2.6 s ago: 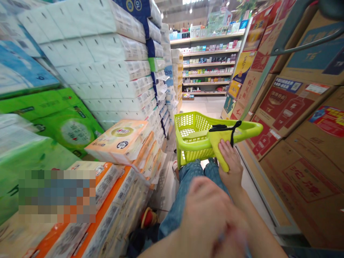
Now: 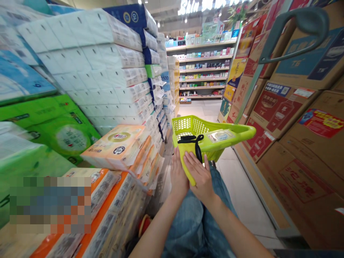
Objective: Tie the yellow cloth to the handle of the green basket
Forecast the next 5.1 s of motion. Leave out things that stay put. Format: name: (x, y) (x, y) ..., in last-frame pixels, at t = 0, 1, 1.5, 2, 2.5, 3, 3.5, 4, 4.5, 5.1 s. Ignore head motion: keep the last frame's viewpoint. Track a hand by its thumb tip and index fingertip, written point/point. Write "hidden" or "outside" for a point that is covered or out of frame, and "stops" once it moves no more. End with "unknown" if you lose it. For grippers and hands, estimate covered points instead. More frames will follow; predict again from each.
yellow cloth with black strap: (189, 153) (188, 157) (190, 150) (190, 145) (189, 146) (191, 153) (193, 156) (199, 146) (197, 142) (239, 130)
right hand: (196, 170)/(186, 155) (194, 171)/(187, 158) (195, 167)/(187, 152) (198, 163)/(186, 147) (199, 163)/(186, 148) (198, 168)/(189, 156) (199, 168)/(191, 157) (205, 162)/(196, 149) (200, 155)/(190, 146) (243, 133)/(237, 130)

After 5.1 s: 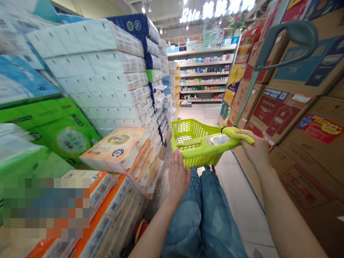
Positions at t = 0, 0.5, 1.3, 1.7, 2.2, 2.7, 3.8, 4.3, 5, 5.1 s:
yellow cloth with black strap: (236, 134) (241, 136) (208, 157) (239, 150) (245, 150) (236, 150) (210, 153) (235, 153) (239, 153) (219, 154)
left hand: (185, 166)/(179, 153) (207, 165)/(209, 146) (195, 165)/(197, 148) (197, 165)/(199, 149) (195, 166)/(198, 152) (195, 166)/(198, 151) (195, 167)/(196, 151) (197, 167)/(197, 151) (203, 167)/(198, 151) (200, 167)/(197, 151)
right hand: (240, 137)/(234, 134) (240, 138)/(235, 134) (207, 175)/(208, 161) (226, 170)/(235, 153) (233, 168)/(240, 153) (230, 170)/(231, 154) (207, 174)/(205, 158) (225, 172)/(230, 157) (228, 173)/(233, 156) (213, 174)/(215, 158)

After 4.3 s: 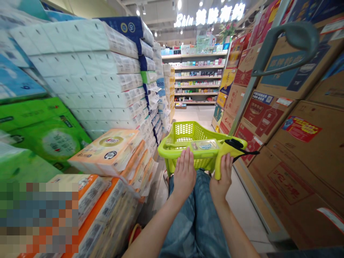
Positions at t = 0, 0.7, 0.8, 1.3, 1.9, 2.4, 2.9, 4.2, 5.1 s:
yellow cloth with black strap: (227, 152) (230, 152) (212, 153) (230, 152) (211, 156) (201, 159) (220, 155) (213, 154) (205, 156)
right hand: (217, 171)/(222, 157) (220, 171)/(224, 155) (206, 173)/(208, 157) (223, 171)/(224, 157) (214, 173)/(206, 161) (201, 177)/(196, 163) (215, 175)/(215, 160) (207, 172)/(212, 157) (200, 172)/(203, 159)

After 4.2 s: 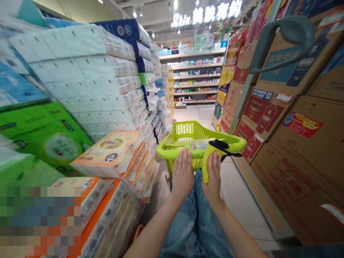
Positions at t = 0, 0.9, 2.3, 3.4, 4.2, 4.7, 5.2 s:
yellow cloth with black strap: (212, 153) (204, 156) (219, 156) (226, 155) (218, 158) (207, 157) (218, 153)
right hand: (207, 171)/(211, 156) (201, 172)/(203, 158) (211, 173)/(216, 157) (225, 172)/(222, 157) (221, 173)/(214, 162) (203, 174)/(201, 160) (219, 169)/(215, 157)

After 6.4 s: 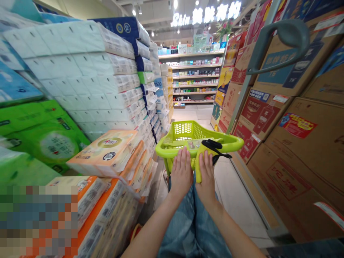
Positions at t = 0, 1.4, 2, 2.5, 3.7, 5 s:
yellow cloth with black strap: (205, 154) (226, 150) (211, 157) (203, 154) (212, 157) (200, 153)
right hand: (202, 173)/(202, 155) (220, 169)/(223, 152) (212, 174)/(206, 159) (200, 173)/(198, 155) (214, 176)/(208, 160) (197, 170)/(195, 154)

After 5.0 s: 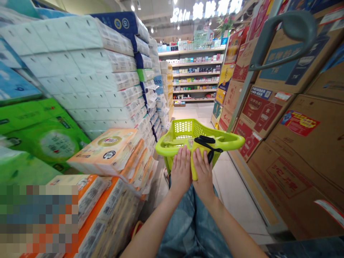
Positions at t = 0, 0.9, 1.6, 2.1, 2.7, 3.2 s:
yellow cloth with black strap: (200, 151) (201, 151) (221, 147) (221, 148) (199, 153) (216, 149)
right hand: (198, 169)/(195, 152) (198, 169)/(196, 151) (212, 168)/(216, 147) (218, 169)/(216, 150) (199, 172)/(193, 156) (208, 169)/(212, 151)

